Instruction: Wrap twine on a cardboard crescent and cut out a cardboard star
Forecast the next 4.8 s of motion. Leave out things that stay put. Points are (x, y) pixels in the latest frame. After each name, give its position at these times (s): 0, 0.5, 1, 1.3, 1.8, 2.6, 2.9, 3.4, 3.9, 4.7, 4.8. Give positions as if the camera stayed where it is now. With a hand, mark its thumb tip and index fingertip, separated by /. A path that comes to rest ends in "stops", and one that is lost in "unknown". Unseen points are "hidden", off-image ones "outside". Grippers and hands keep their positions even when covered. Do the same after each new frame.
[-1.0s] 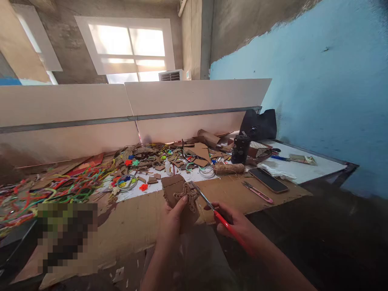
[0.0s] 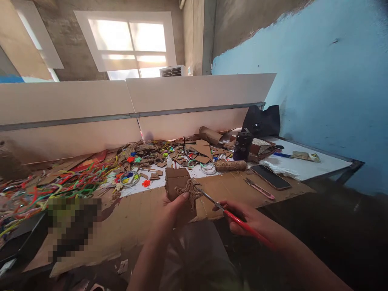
cardboard piece with twine star: (181, 192) (182, 193) (185, 197) (186, 200) (187, 201) (187, 201) (187, 201) (186, 200) (184, 199) stops
red-handled scissors: (229, 214) (229, 216) (222, 215) (216, 219) (215, 220) (216, 220) (219, 219) (222, 220) (224, 221) (235, 221) (240, 222)
left hand: (192, 193)/(190, 186) (193, 195)/(189, 189) (190, 193)/(188, 189) (192, 196)/(185, 190) (194, 198)/(188, 191) (194, 199)/(189, 193) (194, 198)/(189, 191) (196, 197)/(192, 194) (194, 197)/(191, 190) (194, 202)/(193, 196) (192, 205)/(193, 198)
right hand: (223, 226)/(213, 208) (223, 230)/(213, 210) (218, 223)/(209, 209) (212, 226)/(199, 209) (208, 227)/(198, 210) (210, 224)/(200, 213) (214, 226)/(203, 212) (214, 229)/(207, 212) (214, 229)/(208, 213) (227, 234)/(217, 215) (234, 236)/(223, 212)

